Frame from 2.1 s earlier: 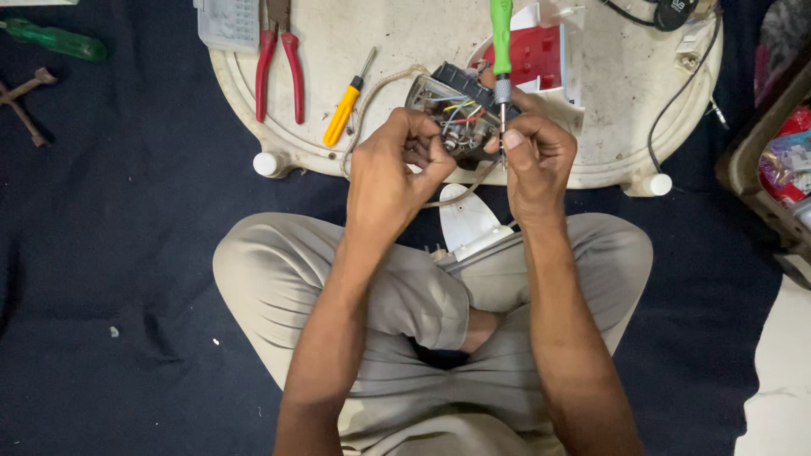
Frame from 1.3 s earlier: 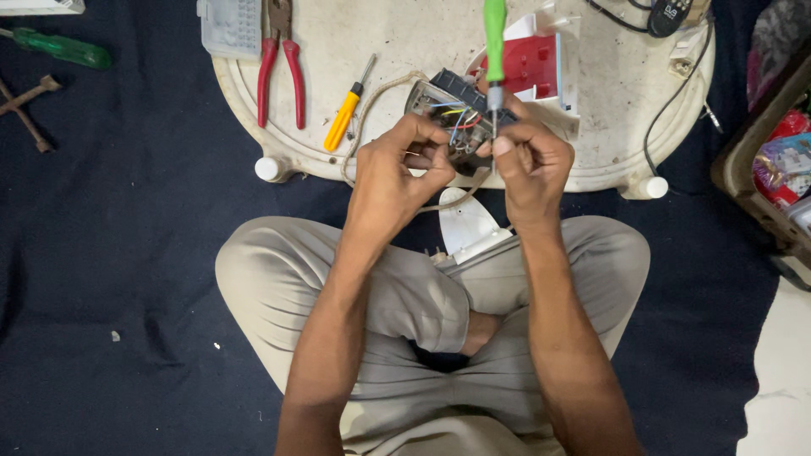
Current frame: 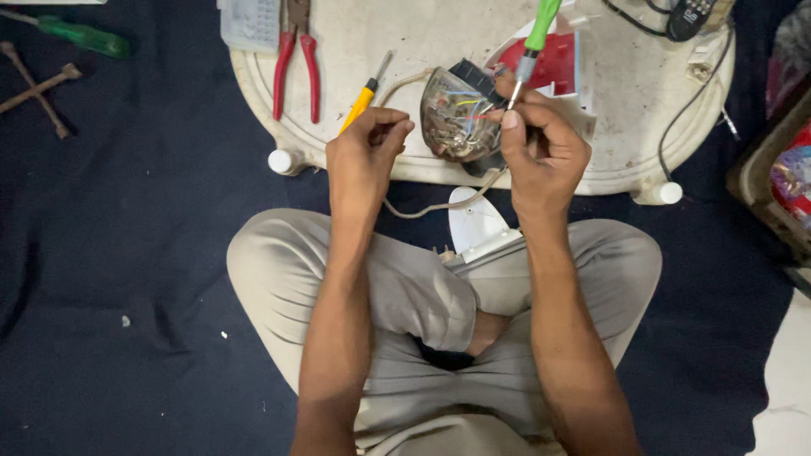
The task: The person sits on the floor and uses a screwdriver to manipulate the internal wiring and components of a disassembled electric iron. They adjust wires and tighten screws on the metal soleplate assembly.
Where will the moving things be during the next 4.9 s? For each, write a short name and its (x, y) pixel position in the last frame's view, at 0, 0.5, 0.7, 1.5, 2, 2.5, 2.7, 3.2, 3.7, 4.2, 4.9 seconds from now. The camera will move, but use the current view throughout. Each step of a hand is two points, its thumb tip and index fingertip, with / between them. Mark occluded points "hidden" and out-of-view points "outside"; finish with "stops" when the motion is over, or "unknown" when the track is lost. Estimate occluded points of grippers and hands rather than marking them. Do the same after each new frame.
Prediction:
light green screwdriver with grey collar: (528, 61) (526, 60) (528, 60) (553, 57) (554, 55) (549, 56) (548, 58) stops
left hand: (408, 124)/(398, 118) (397, 146)/(389, 141) (392, 139)/(385, 138) (468, 143)/(457, 126) (465, 151)/(461, 127) (478, 159)/(481, 137) (479, 163)/(482, 138) (478, 166)/(485, 137) (460, 153)/(455, 137) (463, 142)/(458, 126) (456, 149)/(450, 136)
right hand: (507, 116)/(500, 108) (507, 116)/(500, 110) (508, 117)/(503, 111) (536, 107)/(520, 112) (541, 107)/(527, 111) (537, 107)/(522, 114) (537, 108)/(521, 115) (537, 106)/(524, 111) (539, 112)/(525, 118) stops

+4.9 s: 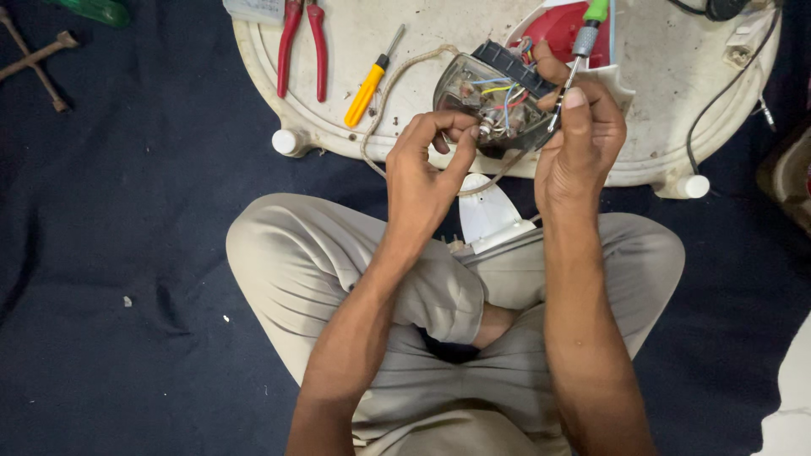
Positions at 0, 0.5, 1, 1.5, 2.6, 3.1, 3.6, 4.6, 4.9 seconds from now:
left hand: (471, 134)/(465, 119) (476, 128)/(473, 119) (493, 131)/(476, 125) (466, 104)/(460, 88) (470, 127)/(450, 99) (482, 137)/(448, 102) (449, 131)/(442, 109) (469, 121)/(441, 103) (442, 121)/(427, 101)

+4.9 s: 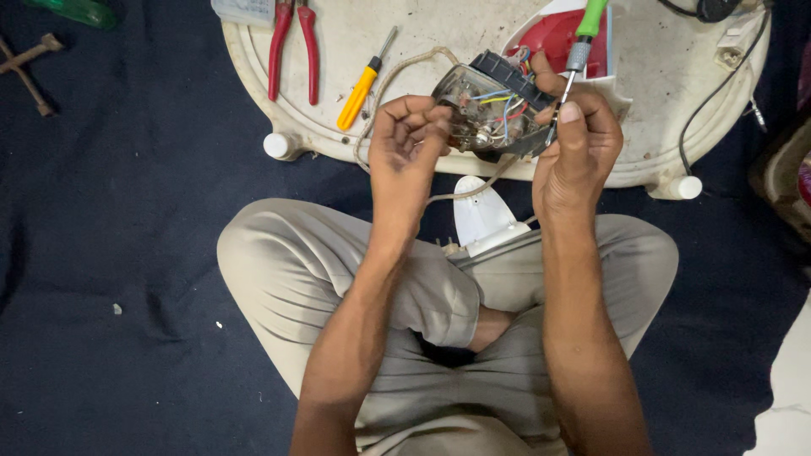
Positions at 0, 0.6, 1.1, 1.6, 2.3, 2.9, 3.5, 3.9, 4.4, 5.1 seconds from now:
light green screwdriver with grey collar: (580, 53) (582, 53) (597, 58) (602, 55) (592, 52) (591, 53) (594, 42) (595, 40) (585, 37) (541, 51)
metal iron soleplate with wiring: (482, 109) (482, 110) (490, 116) (490, 115) (487, 106) (489, 103) (481, 98) (481, 97) (481, 95) (470, 81)
black plastic inner cover of iron: (514, 81) (514, 82) (515, 89) (514, 87) (522, 76) (521, 73) (524, 68) (524, 67) (519, 62) (505, 58)
left hand: (441, 124)/(426, 104) (442, 125)/(436, 103) (486, 121)/(478, 94) (472, 109)/(467, 93) (506, 139)/(471, 84) (457, 102)/(458, 73) (404, 116)/(407, 97) (390, 113)/(392, 98) (442, 143)/(451, 131) (511, 141)/(507, 92)
right hand: (566, 110)/(552, 115) (566, 110)/(551, 115) (575, 116)/(563, 117) (575, 110)/(558, 114) (573, 107)/(562, 104) (573, 111)/(563, 105) (578, 99)/(567, 99) (573, 98)/(565, 95) (555, 91)/(552, 80) (528, 110)/(529, 95)

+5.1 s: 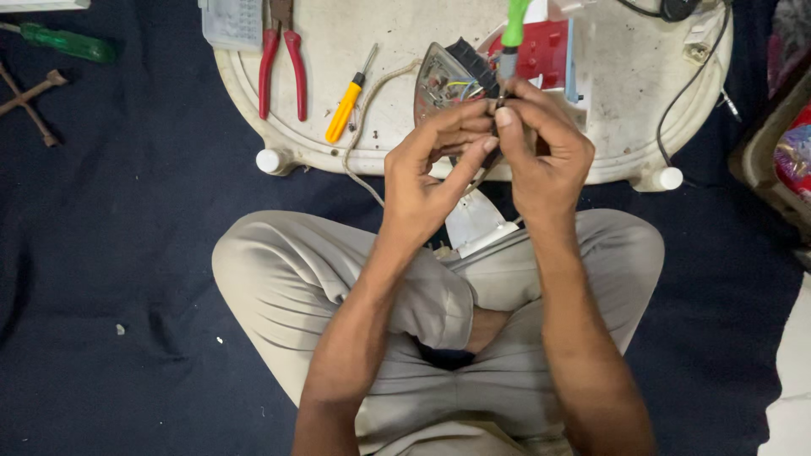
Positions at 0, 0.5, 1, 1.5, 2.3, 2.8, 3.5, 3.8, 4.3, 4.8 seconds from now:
light green screwdriver with grey collar: (508, 60) (490, 69) (416, 90) (420, 110) (399, 109) (387, 88) (381, 69) (388, 70) (397, 67) (378, 65)
metal iron soleplate with wiring: (446, 91) (450, 84) (458, 88) (482, 85) (484, 91) (474, 85) (474, 93) (476, 97) (470, 111) (465, 112)
black plastic inner cover of iron: (476, 68) (472, 61) (497, 69) (539, 64) (566, 82) (546, 82) (522, 122) (522, 132) (508, 149) (506, 150)
red and white iron housing: (535, 56) (535, 56) (543, 42) (565, 19) (591, 38) (570, 36) (567, 33) (569, 44) (584, 77) (588, 75)
left hand: (487, 143)/(479, 98) (482, 145)/(471, 108) (455, 135)/(457, 119) (459, 130)/(462, 119) (443, 121)/(448, 103) (437, 113)/(443, 97) (432, 106)/(441, 97) (434, 111)/(440, 101) (440, 103)/(445, 95) (420, 104)/(427, 98)
right hand: (502, 114)/(502, 100) (503, 120)/(495, 104) (499, 114)/(527, 67) (549, 103)/(575, 74) (565, 126)/(587, 112) (564, 99)/(569, 76) (565, 99)/(534, 69) (560, 97)/(528, 68) (545, 113)/(519, 79) (525, 122)/(509, 85)

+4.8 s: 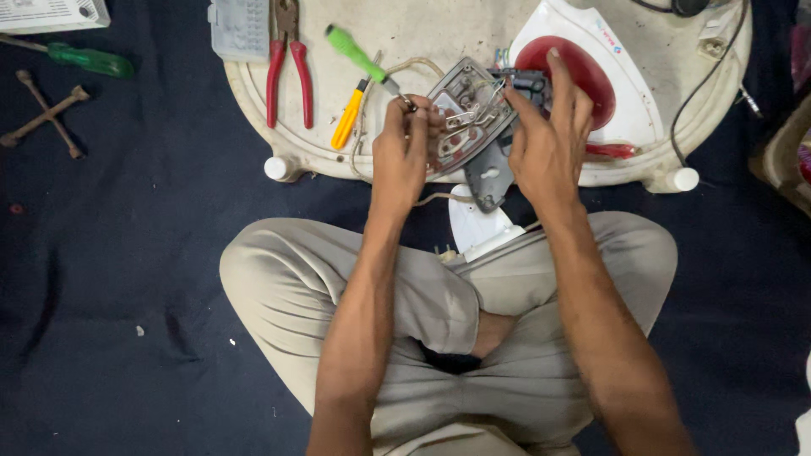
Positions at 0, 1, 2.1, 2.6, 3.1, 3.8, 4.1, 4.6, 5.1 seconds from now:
light green screwdriver with grey collar: (379, 75) (555, 95) (522, 103) (497, 113) (489, 109) (482, 88) (483, 96) stops
metal iron soleplate with wiring: (464, 117) (451, 120) (446, 121) (443, 123) (451, 95) stops
black plastic inner cover of iron: (504, 152) (505, 149) (505, 149) (505, 149) (513, 135) (516, 132) (510, 135) stops
left hand: (420, 110)/(427, 105) (487, 180)/(466, 140) (486, 175)/(469, 128) (488, 169)/(472, 127) (505, 120)/(506, 76) (485, 107)/(491, 65) (491, 110)/(497, 68) (484, 107)/(488, 60) (485, 108)/(484, 67)
right hand: (524, 125)/(506, 89) (533, 104)/(532, 83) (505, 114)/(504, 95) (489, 122)/(484, 109) (487, 125)/(485, 107) (481, 124)/(487, 94) (482, 120)/(486, 94) (484, 121)/(489, 88) (478, 122)/(483, 99)

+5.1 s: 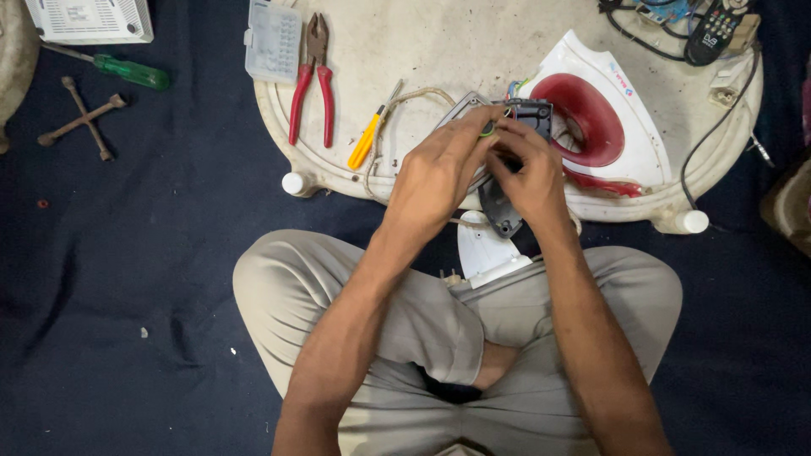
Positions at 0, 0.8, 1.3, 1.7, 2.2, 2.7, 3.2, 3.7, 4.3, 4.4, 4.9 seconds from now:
light green screwdriver with grey collar: (488, 130) (485, 130) (485, 139) (487, 141) (489, 140) (489, 140) (487, 139) (483, 125) (464, 129) (470, 126) (474, 125)
metal iron soleplate with wiring: (468, 130) (468, 130) (468, 130) (468, 130) (468, 130) (468, 130) (468, 130) (468, 130) (453, 176) stops
black plastic inner cover of iron: (513, 170) (503, 163) (503, 161) (504, 162) (506, 164) (506, 165) (505, 165) (503, 159) (506, 149) stops
left hand: (492, 143)/(492, 105) (489, 137)/(477, 101) (487, 141)/(476, 98) (487, 142)/(487, 101) (491, 143)/(491, 102) (491, 144)/(492, 102) (486, 144)/(492, 103) (486, 131)/(482, 99) (470, 131)/(468, 104) (474, 130)/(470, 102) (485, 129)/(477, 100)
right hand: (489, 154)/(495, 133) (495, 156)/(497, 129) (506, 148)/(502, 127) (499, 161)/(495, 137) (499, 162)/(493, 136) (494, 162)/(494, 139) (492, 161)/(493, 141) (476, 164)/(478, 135) (466, 165)/(468, 142) (467, 164)/(470, 137) (475, 147)/(482, 124)

